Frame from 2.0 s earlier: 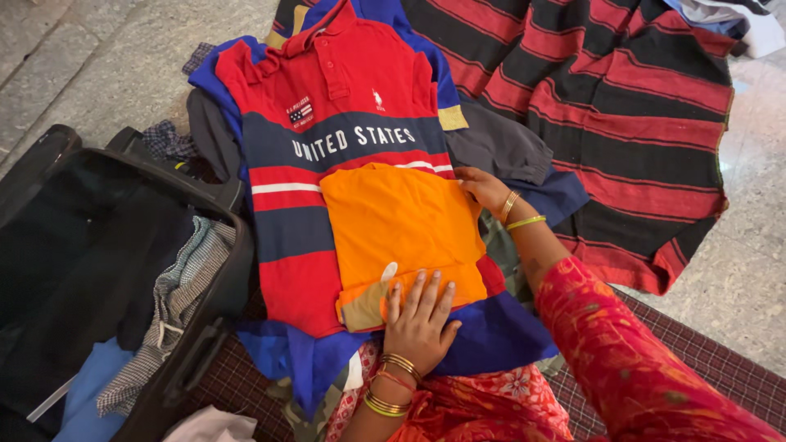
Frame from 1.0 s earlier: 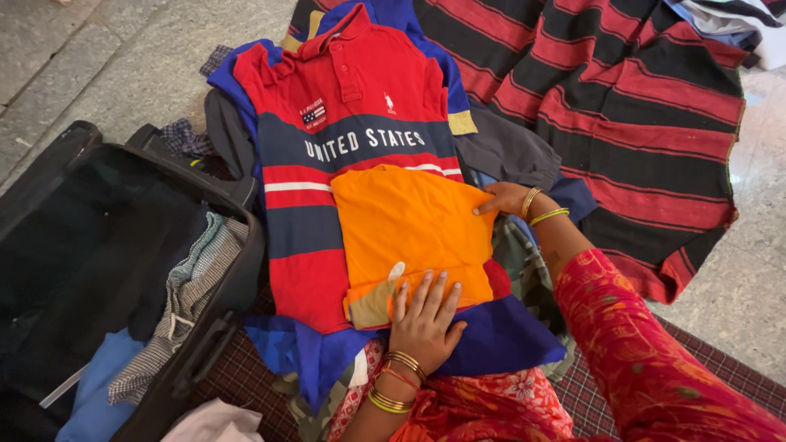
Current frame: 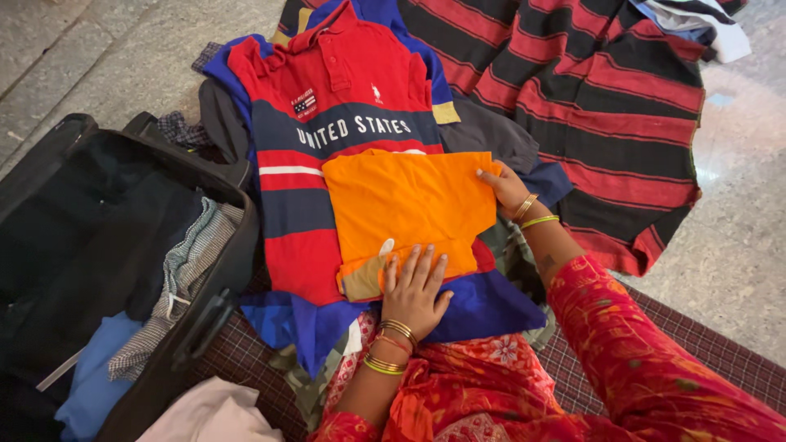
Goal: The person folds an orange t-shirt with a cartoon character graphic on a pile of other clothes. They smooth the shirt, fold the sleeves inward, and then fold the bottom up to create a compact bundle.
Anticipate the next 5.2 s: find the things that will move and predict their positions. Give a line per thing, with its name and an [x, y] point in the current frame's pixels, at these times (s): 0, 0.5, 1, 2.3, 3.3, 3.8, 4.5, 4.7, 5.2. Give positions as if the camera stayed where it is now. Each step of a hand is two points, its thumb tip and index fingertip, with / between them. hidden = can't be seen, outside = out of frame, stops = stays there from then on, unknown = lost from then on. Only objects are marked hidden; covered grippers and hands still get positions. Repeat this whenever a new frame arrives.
orange t-shirt with cartoon graphic: [402, 221] [402, 222] [400, 224] [399, 226] [400, 246] [404, 247] stops
left hand: [451, 291]/[443, 256] [448, 293]/[442, 257] [448, 295]/[441, 259] [435, 297]/[423, 269] [449, 324]/[446, 316] [451, 327]/[451, 318] stops
right hand: [475, 171]/[470, 164] [479, 194]/[473, 196] [476, 197]/[465, 199] [452, 211]/[470, 220] [473, 203]/[467, 199] [473, 224]/[468, 223] [473, 225]/[474, 226] [488, 216]/[488, 218] [468, 208]/[480, 220]

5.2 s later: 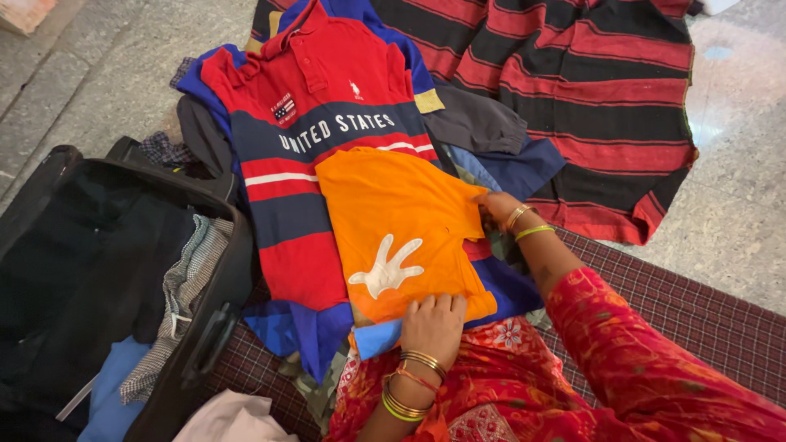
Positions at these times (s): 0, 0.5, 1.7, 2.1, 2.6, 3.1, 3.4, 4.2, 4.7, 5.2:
right hand: [458, 192]/[472, 203] [459, 194]/[472, 193] [455, 200]/[453, 186] [471, 202]/[474, 192] [474, 172]/[474, 152] [375, 201]/[367, 165] [400, 211]/[398, 184] [386, 237]/[376, 202] [383, 256]/[373, 214] [378, 247]/[369, 207]

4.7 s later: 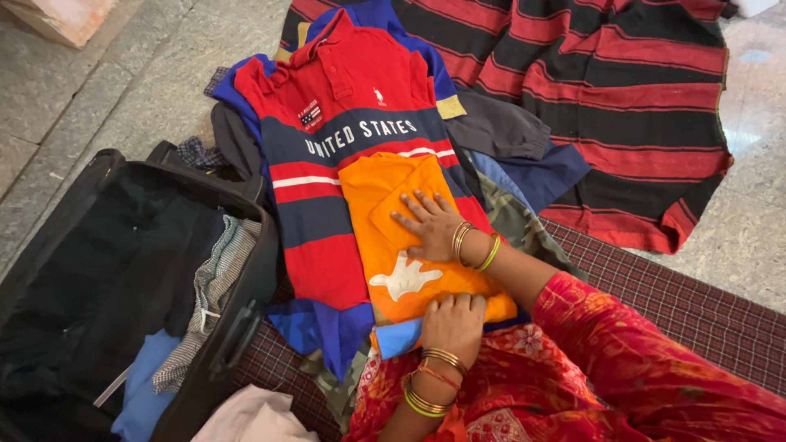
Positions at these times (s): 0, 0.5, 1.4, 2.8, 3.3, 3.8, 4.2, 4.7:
left hand: [475, 312]/[475, 308] [481, 312]/[479, 311] [481, 312]/[481, 309] [408, 349]/[393, 317] [403, 356]/[391, 337] [397, 358]/[388, 336] [389, 335]/[369, 316] [389, 322]/[361, 310]
right hand: [404, 254]/[395, 213] [399, 245]/[390, 206] [399, 245]/[392, 205] [493, 315]/[485, 289] [517, 323]/[492, 301] [518, 315]/[490, 300] [499, 291]/[491, 287] [498, 281]/[502, 284]

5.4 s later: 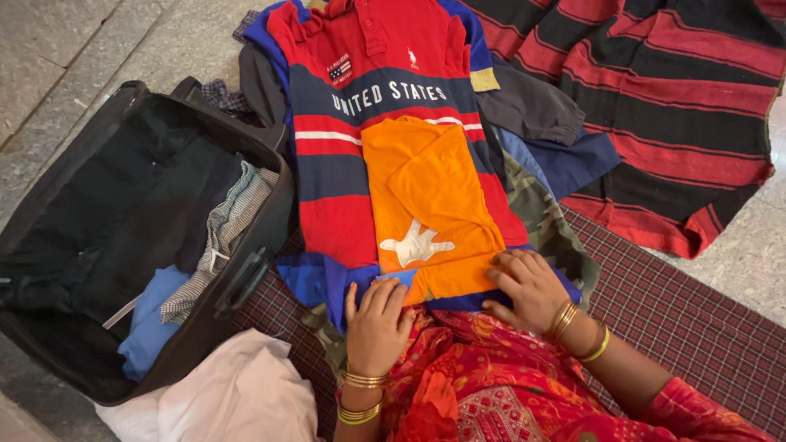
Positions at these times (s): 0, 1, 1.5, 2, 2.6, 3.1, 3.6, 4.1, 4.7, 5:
orange t-shirt with cartoon graphic: [431, 211] [427, 198] [427, 194] [427, 191] [426, 193] [427, 191] [426, 191] [430, 192] [433, 199] [430, 203]
left hand: [409, 310]/[401, 288] [387, 273]/[363, 241] [386, 256]/[361, 233] [391, 261]/[383, 247] [395, 271]/[370, 237] [393, 260]/[373, 234] [406, 258]/[380, 225] [401, 259]/[393, 233] [401, 262]/[386, 239] [405, 271]/[385, 248]
right hand: [488, 303]/[490, 272] [494, 249]/[493, 225] [490, 219]/[505, 203] [487, 230]/[485, 219] [486, 254]/[484, 220] [487, 247]/[488, 210] [492, 237]/[489, 207] [499, 241]/[491, 211] stops

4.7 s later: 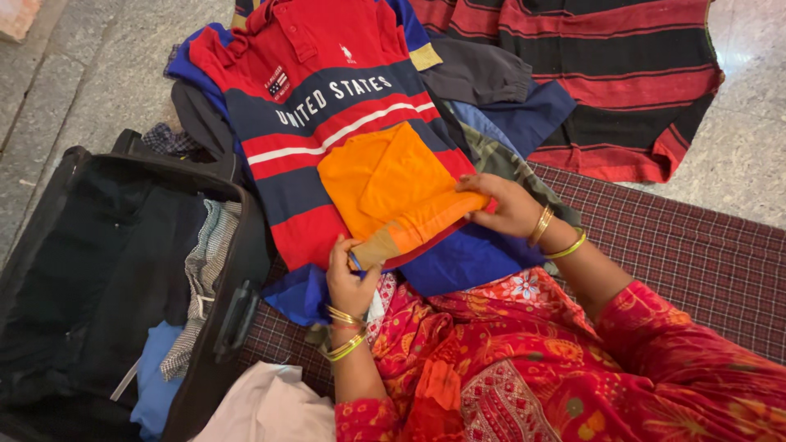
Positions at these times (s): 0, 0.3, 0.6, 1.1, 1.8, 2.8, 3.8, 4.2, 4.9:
orange t-shirt with cartoon graphic: [394, 193] [392, 197] [392, 199] [392, 197] [389, 192] [356, 179] [352, 174] [356, 175] [365, 175]
left hand: [379, 261]/[358, 243] [384, 270]/[358, 252] [379, 265]/[346, 253] [364, 240]/[339, 246] [351, 231]/[342, 252] [397, 218]/[373, 184] [371, 209]/[358, 187] [364, 209]/[353, 188] [354, 214]/[351, 204]
right hand: [471, 217]/[461, 188] [471, 219]/[459, 192] [470, 214]/[459, 190] [458, 185]/[462, 183] [439, 161]/[448, 159] [386, 184]/[381, 162] [385, 178]/[379, 157] [389, 178]/[382, 159] [406, 186]/[406, 162]

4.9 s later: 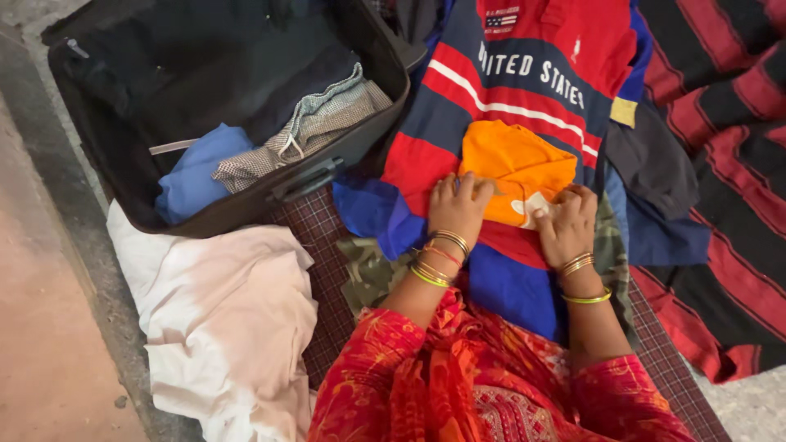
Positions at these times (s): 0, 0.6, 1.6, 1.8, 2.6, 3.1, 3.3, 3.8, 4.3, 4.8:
orange t-shirt with cartoon graphic: [517, 173] [519, 177] [513, 204] [512, 203] [510, 194] [515, 194] [515, 193] [510, 194] [518, 189] [513, 181]
left hand: [478, 194]/[483, 184] [470, 200]/[470, 175] [457, 209]/[442, 190] [460, 198]/[442, 185] [461, 163]/[445, 166] [502, 195]/[502, 164] [511, 209]/[510, 160] [494, 221]/[492, 164] [483, 204]/[488, 160] [477, 186]/[466, 147]
right hand: [538, 211]/[558, 194] [566, 231]/[576, 197] [579, 228]/[581, 207] [581, 216]/[577, 204] [575, 196]/[575, 188] [548, 196]/[567, 162] [540, 202]/[558, 168] [551, 201]/[559, 174] [561, 203]/[571, 178] [527, 218]/[557, 179]

